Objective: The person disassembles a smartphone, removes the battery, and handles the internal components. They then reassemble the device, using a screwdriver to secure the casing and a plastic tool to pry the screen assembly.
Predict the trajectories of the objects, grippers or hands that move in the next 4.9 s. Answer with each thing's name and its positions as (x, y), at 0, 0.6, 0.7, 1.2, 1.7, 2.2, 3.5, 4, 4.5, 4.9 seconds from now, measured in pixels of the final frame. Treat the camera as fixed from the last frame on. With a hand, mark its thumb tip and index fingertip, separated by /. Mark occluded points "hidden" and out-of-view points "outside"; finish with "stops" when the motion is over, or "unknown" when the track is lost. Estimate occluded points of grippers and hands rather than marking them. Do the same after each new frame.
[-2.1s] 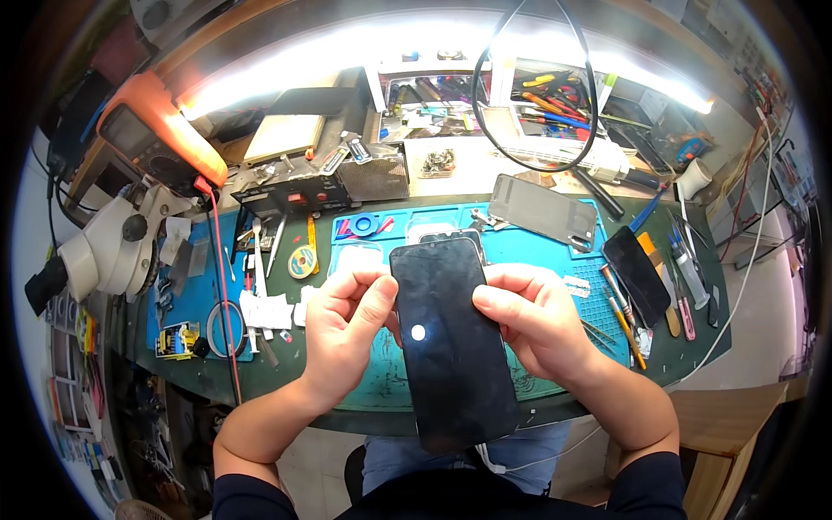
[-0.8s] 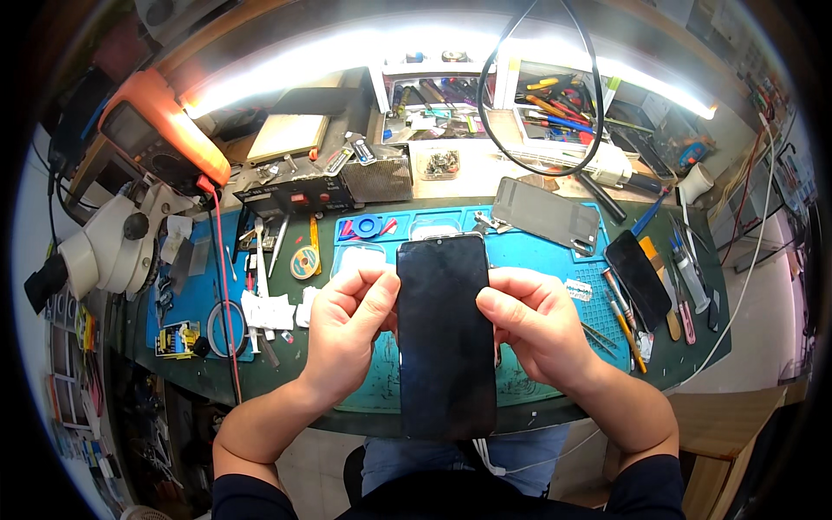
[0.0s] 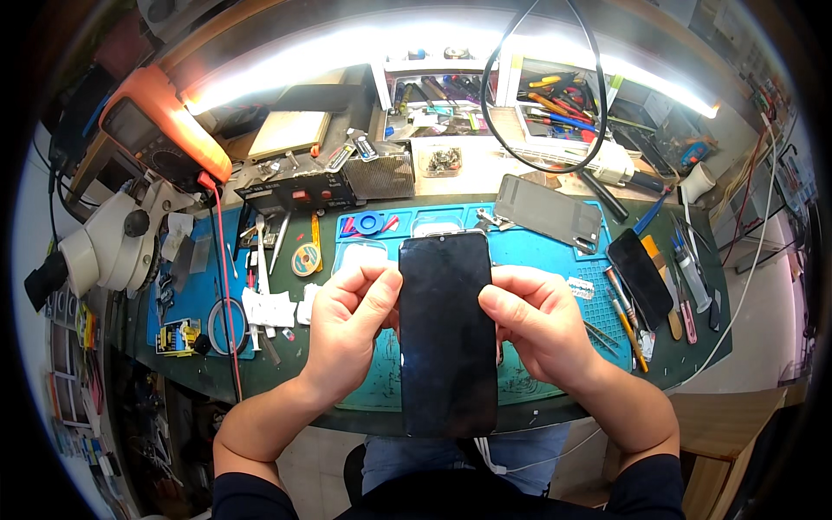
phone display panel with black front and gray back: (447, 335) (449, 336) (450, 336) (445, 337) (443, 386) (438, 386) (437, 381) (437, 381) (439, 385) (418, 338)
left hand: (391, 276)/(402, 275) (390, 279)/(402, 279) (389, 282)/(402, 278) (396, 286)/(408, 280) (450, 334)/(458, 334) (439, 330)/(443, 328) (440, 339)/(444, 331) (438, 338)/(443, 332) unknown
right hand: (487, 296)/(460, 293) (488, 294)/(467, 295) (488, 296)/(467, 297) (481, 328)/(466, 312) (498, 358)/(516, 363) (508, 328)/(506, 345) (493, 306)/(490, 334) (494, 304)/(486, 332) (492, 301)/(485, 330) (488, 304)/(467, 302)

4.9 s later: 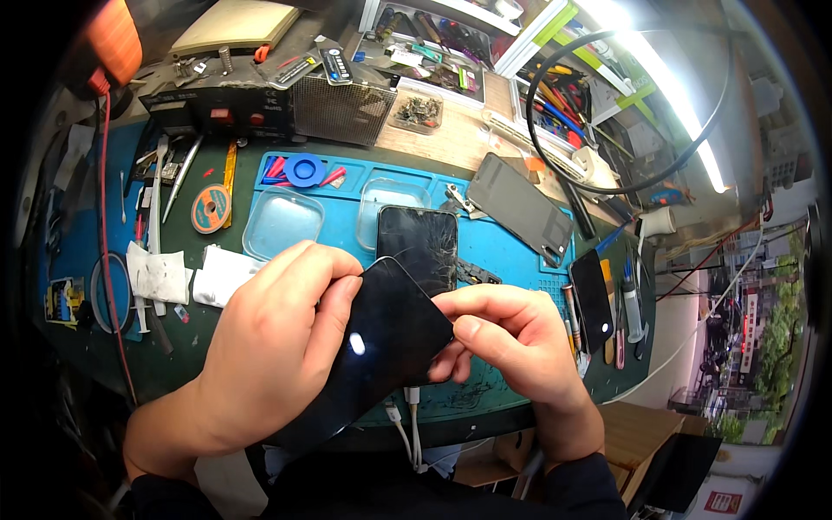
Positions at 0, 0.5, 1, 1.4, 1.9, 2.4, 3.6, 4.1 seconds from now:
phone display panel with black front and gray back: (363, 352) (362, 358) (395, 322) (425, 304) stops
left hand: (344, 286)/(348, 280) (345, 287)/(346, 283) (364, 274)/(377, 278) (377, 282)/(390, 280) stops
right hand: (459, 320)/(427, 309) (464, 316)/(425, 305) (487, 277)/(467, 244) (511, 247)/(489, 221) stops

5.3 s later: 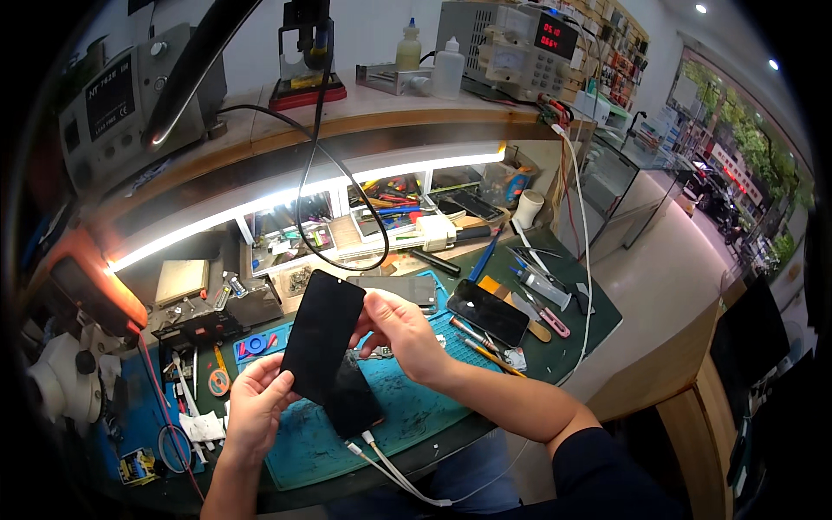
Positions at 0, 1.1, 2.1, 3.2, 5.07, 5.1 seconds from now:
phone display panel with black front and gray back: (321, 335) (330, 332) (329, 334) (307, 325) (205, 404) (209, 406)
left hand: (289, 372)/(293, 355) (287, 378)/(307, 359) (307, 388)/(314, 366) (289, 376)/(298, 356) (201, 443)/(197, 427) (203, 444)/(198, 427)
right hand: (361, 311)/(344, 295) (342, 335)/(333, 342) (342, 336)/(335, 341) (340, 355)/(328, 337) (345, 348)/(347, 329) (345, 349)/(348, 329)

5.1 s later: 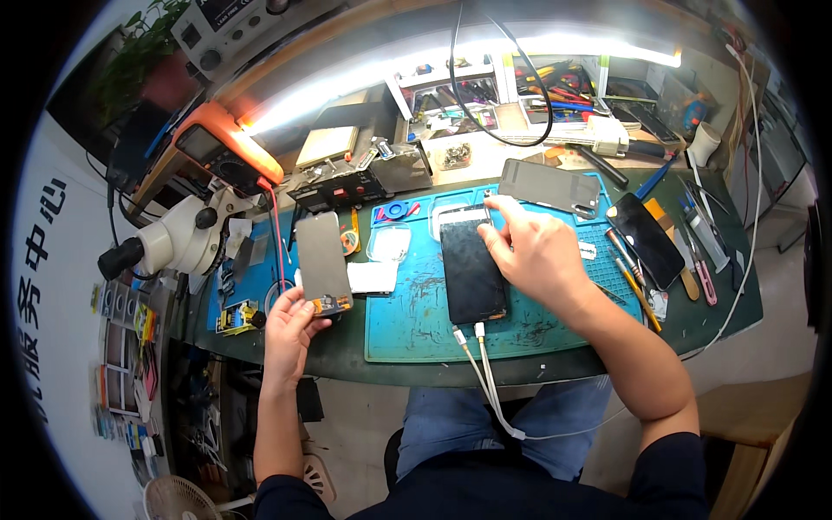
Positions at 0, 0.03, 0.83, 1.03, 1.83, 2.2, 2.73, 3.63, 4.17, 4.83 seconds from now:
phone display panel with black front and gray back: (322, 263) (326, 266) (541, 191) (579, 185) (560, 194) stops
black smartphone with cracked screen: (472, 266) (472, 266) (472, 266) (472, 266) (476, 265) (448, 230) (456, 237) stops
left hand: (307, 302)/(309, 286) (309, 302)/(311, 287) (423, 211)/(430, 200) (411, 209)/(414, 191) (452, 259)/(437, 251) (444, 243)/(444, 214) (454, 255)/(454, 220) (436, 236)/(453, 222) (428, 238)/(447, 216) (424, 240)/(444, 221)
right hand: (487, 229)/(494, 210) (487, 229)/(495, 211) (561, 180)/(558, 165) (597, 168)/(597, 159) (497, 262)/(511, 231) (474, 236)/(478, 196) (496, 230)/(491, 211) (496, 230)/(488, 218) (492, 236)/(478, 228) (485, 240)/(470, 230)

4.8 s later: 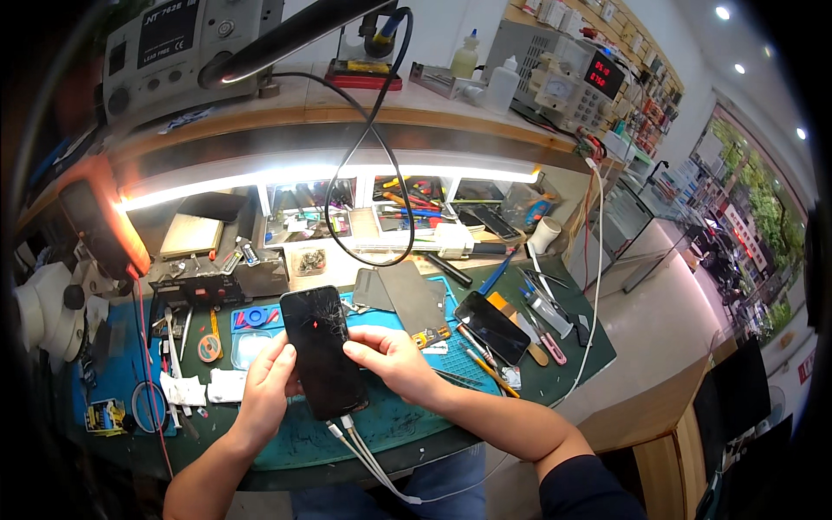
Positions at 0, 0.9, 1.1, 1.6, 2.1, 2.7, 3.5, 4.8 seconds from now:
black smartphone with cracked screen: (324, 352) (326, 355) (325, 356) (326, 356) (317, 350) (318, 351) (328, 363) (333, 374)
left hand: (289, 350)/(305, 330) (293, 347)/(311, 334) (294, 348)/(310, 334) (299, 351)/(312, 336) (307, 354)/(309, 332) (309, 355)/(310, 331) (294, 342)/(315, 348) (205, 291)/(223, 286)
right hand: (347, 348)/(330, 339) (349, 348)/(335, 346) (351, 349)/(337, 347) (350, 348)/(337, 346) (353, 343)/(344, 325) (354, 348)/(342, 325) (346, 354)/(335, 340) (375, 324)/(369, 315)

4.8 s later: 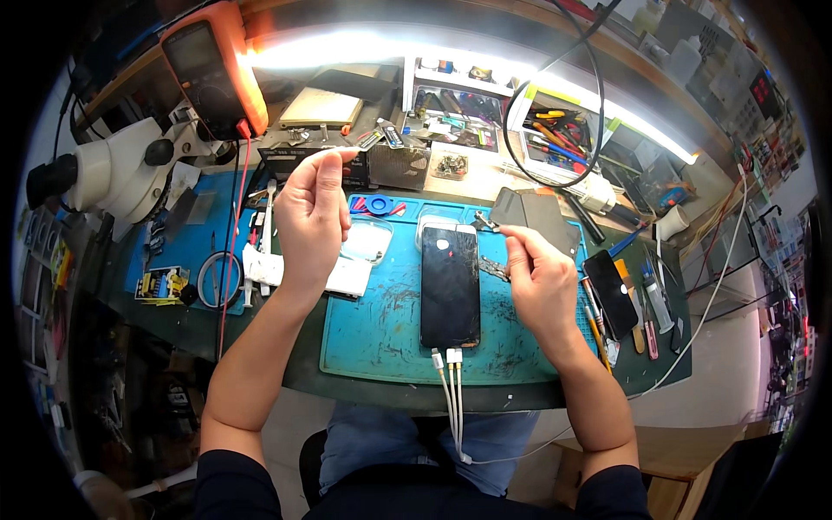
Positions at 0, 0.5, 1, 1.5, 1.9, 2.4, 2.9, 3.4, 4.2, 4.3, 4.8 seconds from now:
left hand: (338, 158)/(357, 160) (390, 205)/(382, 191) (389, 218)/(399, 195) (385, 234)/(406, 224) (391, 259)/(421, 245) (420, 275)/(438, 259) (415, 268)/(430, 260) (412, 269)/(424, 263) (407, 263)/(418, 257) (404, 266)/(413, 260) (405, 251)/(414, 251)
right hand: (512, 246)/(507, 235) (477, 278)/(462, 258) (471, 285)/(470, 263) (457, 290)/(456, 269) (458, 290)/(456, 270) (455, 297)/(451, 276) (446, 308)/(445, 274) (443, 311)/(440, 273) (446, 304)/(444, 273) (444, 307)/(445, 284) (446, 302)/(442, 276)

